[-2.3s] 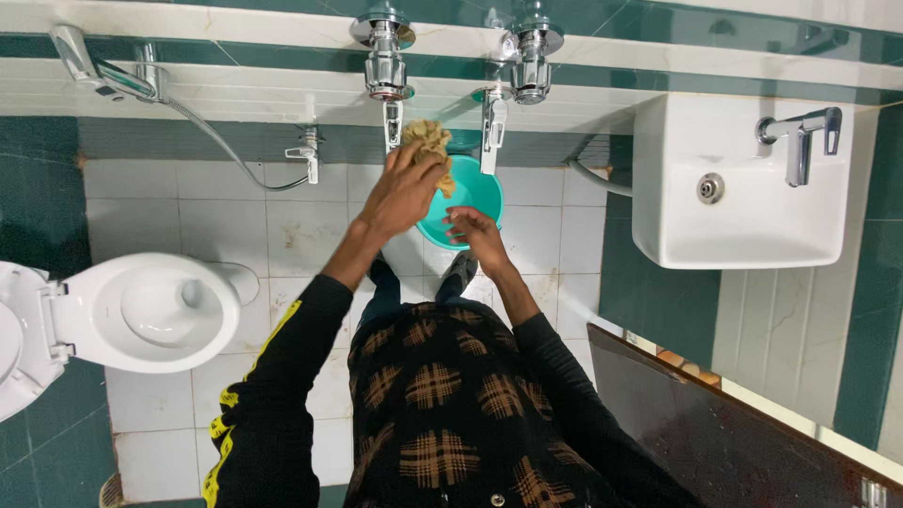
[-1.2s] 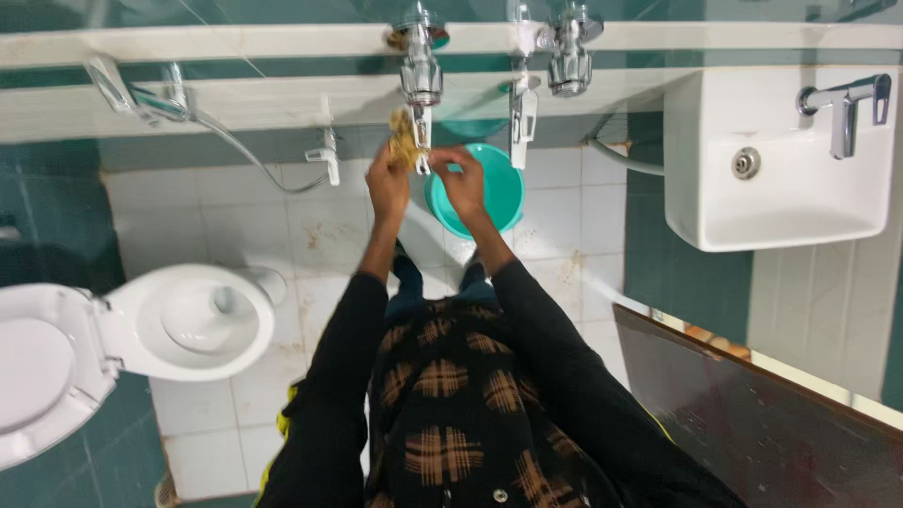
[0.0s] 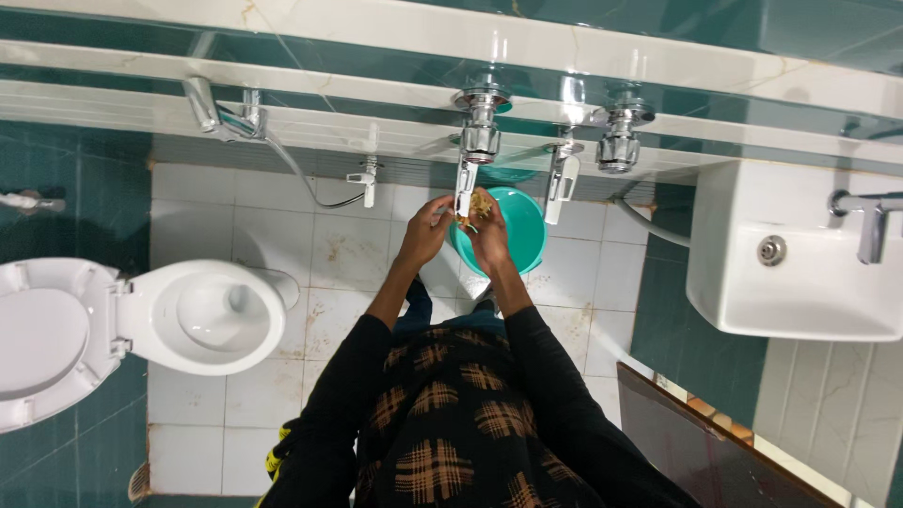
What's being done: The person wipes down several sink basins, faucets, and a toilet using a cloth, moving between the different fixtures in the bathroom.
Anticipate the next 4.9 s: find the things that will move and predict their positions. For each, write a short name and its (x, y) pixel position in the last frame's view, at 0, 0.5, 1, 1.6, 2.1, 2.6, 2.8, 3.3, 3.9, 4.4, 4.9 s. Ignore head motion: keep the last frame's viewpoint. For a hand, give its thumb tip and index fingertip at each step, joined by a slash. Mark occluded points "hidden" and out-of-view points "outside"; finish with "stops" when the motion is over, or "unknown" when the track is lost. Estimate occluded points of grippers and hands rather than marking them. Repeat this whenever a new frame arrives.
yellow cleaning cloth: (477, 209) (500, 133) (442, 143) (305, 234) (196, 99) (314, 188) (336, 186) (406, 126) (422, 333) (421, 391) (413, 355)
left hand: (450, 211)/(450, 197) (440, 192)/(437, 174) (432, 172)/(420, 141) (314, 239)/(302, 219) (193, 111)/(177, 88) (320, 195)/(301, 179) (354, 203)/(328, 174) (417, 156)/(372, 126) (427, 334)/(406, 326) (416, 403)/(407, 388) (406, 359)/(385, 347)
right hand: (469, 215)/(473, 194) (497, 171)/(504, 136) (443, 174)/(423, 158) (330, 251)/(324, 217) (363, 258)/(358, 255) (360, 248)/(363, 221) (357, 211)/(356, 177) (389, 147)/(402, 120) (428, 349)/(419, 322) (439, 399)/(421, 374) (421, 356)/(416, 344)

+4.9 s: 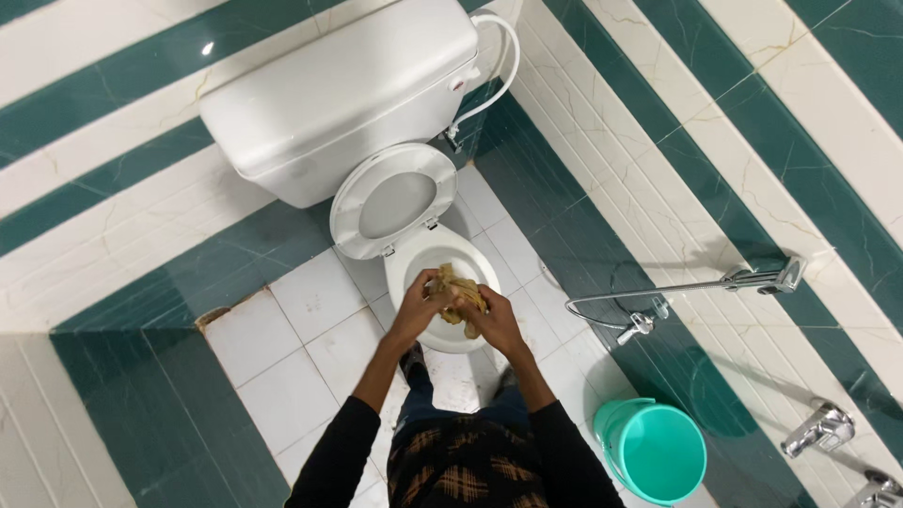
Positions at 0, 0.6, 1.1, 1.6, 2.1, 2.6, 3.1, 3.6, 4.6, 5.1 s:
yellow cleaning cloth: (457, 296) (451, 275) (467, 318) (531, 464) outside outside outside outside outside outside
left hand: (454, 290)/(444, 273) (433, 267)/(439, 262) (459, 289)/(469, 288) (547, 440)/(546, 441) outside outside outside outside outside outside
right hand: (462, 302)/(463, 293) (463, 272)/(464, 262) (496, 324)/(489, 319) (555, 483)/(550, 469) outside outside outside outside outside outside

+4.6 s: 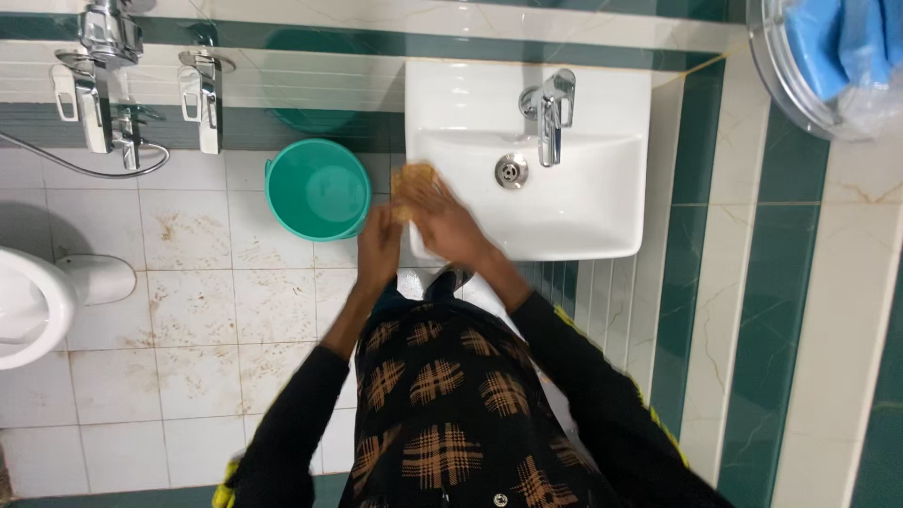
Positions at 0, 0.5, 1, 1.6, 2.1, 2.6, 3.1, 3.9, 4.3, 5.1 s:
yellow cleaning cloth: (415, 186) (413, 164) (431, 249) (633, 261) (513, 269) (641, 257) (640, 210) (642, 252) (652, 220) (620, 79)
left hand: (400, 214)/(397, 208) (407, 188)/(404, 162) (418, 277)/(421, 265) (601, 276)/(615, 264) (497, 291)/(514, 260) (613, 270)/(636, 258) (625, 220)/(644, 202) (623, 258)/(640, 240) (626, 201)/(645, 193) (598, 118)/(596, 119)
right hand: (417, 216)/(395, 195) (439, 203)/(425, 167) (432, 278)/(431, 251) (622, 287)/(624, 260) (504, 292)/(510, 264) (621, 284)/(639, 260) (635, 234)/(656, 202) (641, 269)/(651, 253) (656, 215)/(657, 224) (598, 105)/(617, 75)

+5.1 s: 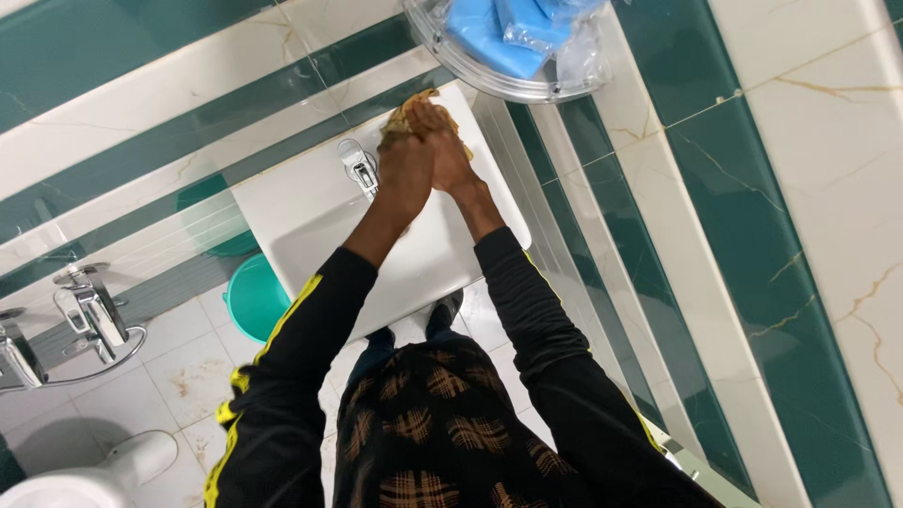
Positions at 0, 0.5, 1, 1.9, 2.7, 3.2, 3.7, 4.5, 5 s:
yellow cleaning cloth: (416, 116) (402, 127) (430, 142) (307, 194) (260, 223) (269, 208) (316, 200) (285, 287) (265, 264)
left hand: (417, 158)/(419, 157) (412, 160)/(402, 136) (429, 188)/(422, 150) (299, 223)/(301, 195) (248, 256)/(243, 234) (264, 242)/(254, 217) (309, 248)/(316, 218) (285, 327)/(279, 303) (276, 292)/(273, 261)
right hand: (411, 147)/(414, 113) (431, 149)/(403, 128) (451, 183)/(429, 143) (328, 236)/(314, 200) (275, 267)/(259, 219) (283, 232)/(267, 201) (351, 236)/(327, 202) (327, 310)/(297, 287) (304, 273)/(283, 250)

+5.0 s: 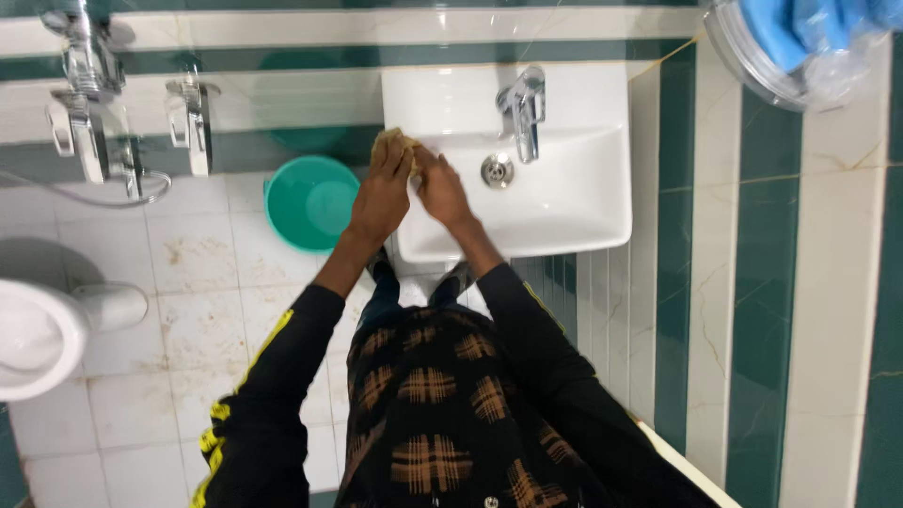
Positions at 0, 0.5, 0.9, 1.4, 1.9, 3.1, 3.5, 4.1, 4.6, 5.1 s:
yellow cleaning cloth: (397, 151) (413, 237) (517, 239) (556, 217) (505, 247) (599, 84) (582, 87) (546, 36) (535, 93) (530, 100)
left hand: (397, 182)/(410, 150) (400, 279)/(414, 255) (493, 258)/(516, 240) (530, 232)/(541, 222) (498, 267)/(508, 251) (590, 107)/(603, 81) (580, 119)/(579, 122) (549, 49)/(561, 50) (534, 133)/(560, 108) (539, 147)/(550, 138)
right hand: (423, 176)/(416, 146) (428, 265)/(419, 260) (527, 255)/(520, 250) (540, 239)/(538, 234) (501, 272)/(499, 257) (617, 102)/(622, 81) (592, 116)/(599, 92) (545, 52)/(543, 31) (548, 132)/(551, 110) (536, 153)/(532, 137)

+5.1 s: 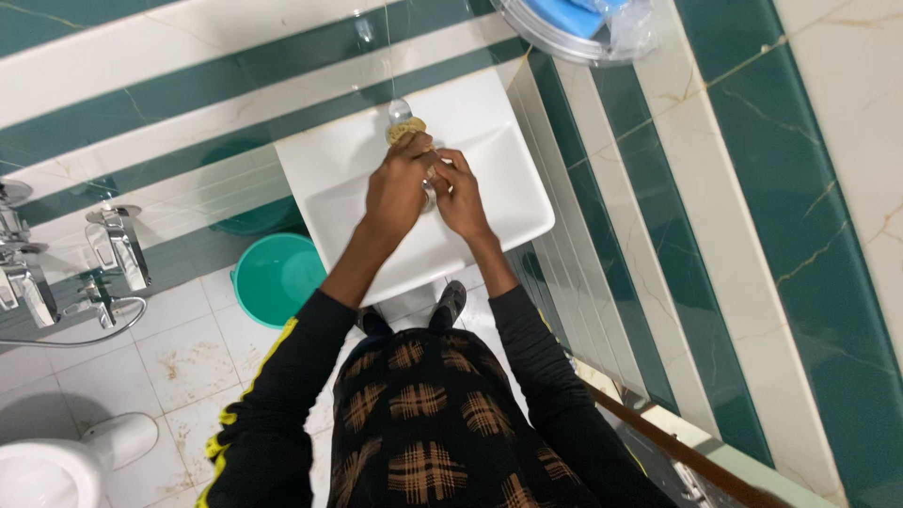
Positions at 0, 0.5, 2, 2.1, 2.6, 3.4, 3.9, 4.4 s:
yellow cleaning cloth: (406, 135) (427, 172) (424, 199) (421, 194) (403, 146) (425, 188) (446, 134) (392, 123)
left hand: (427, 175)/(435, 164) (408, 183)/(419, 161) (419, 212)/(426, 188) (408, 204)/(408, 180) (392, 149)/(391, 118) (426, 202)/(408, 176) (410, 166)/(413, 143) (374, 155)/(373, 139)
right hand: (436, 177)/(426, 165) (430, 174)/(424, 150) (426, 219)/(413, 197) (429, 216)/(422, 193) (403, 219)/(403, 197) (435, 198)/(438, 171) (448, 134)/(439, 122) (405, 83)/(390, 99)

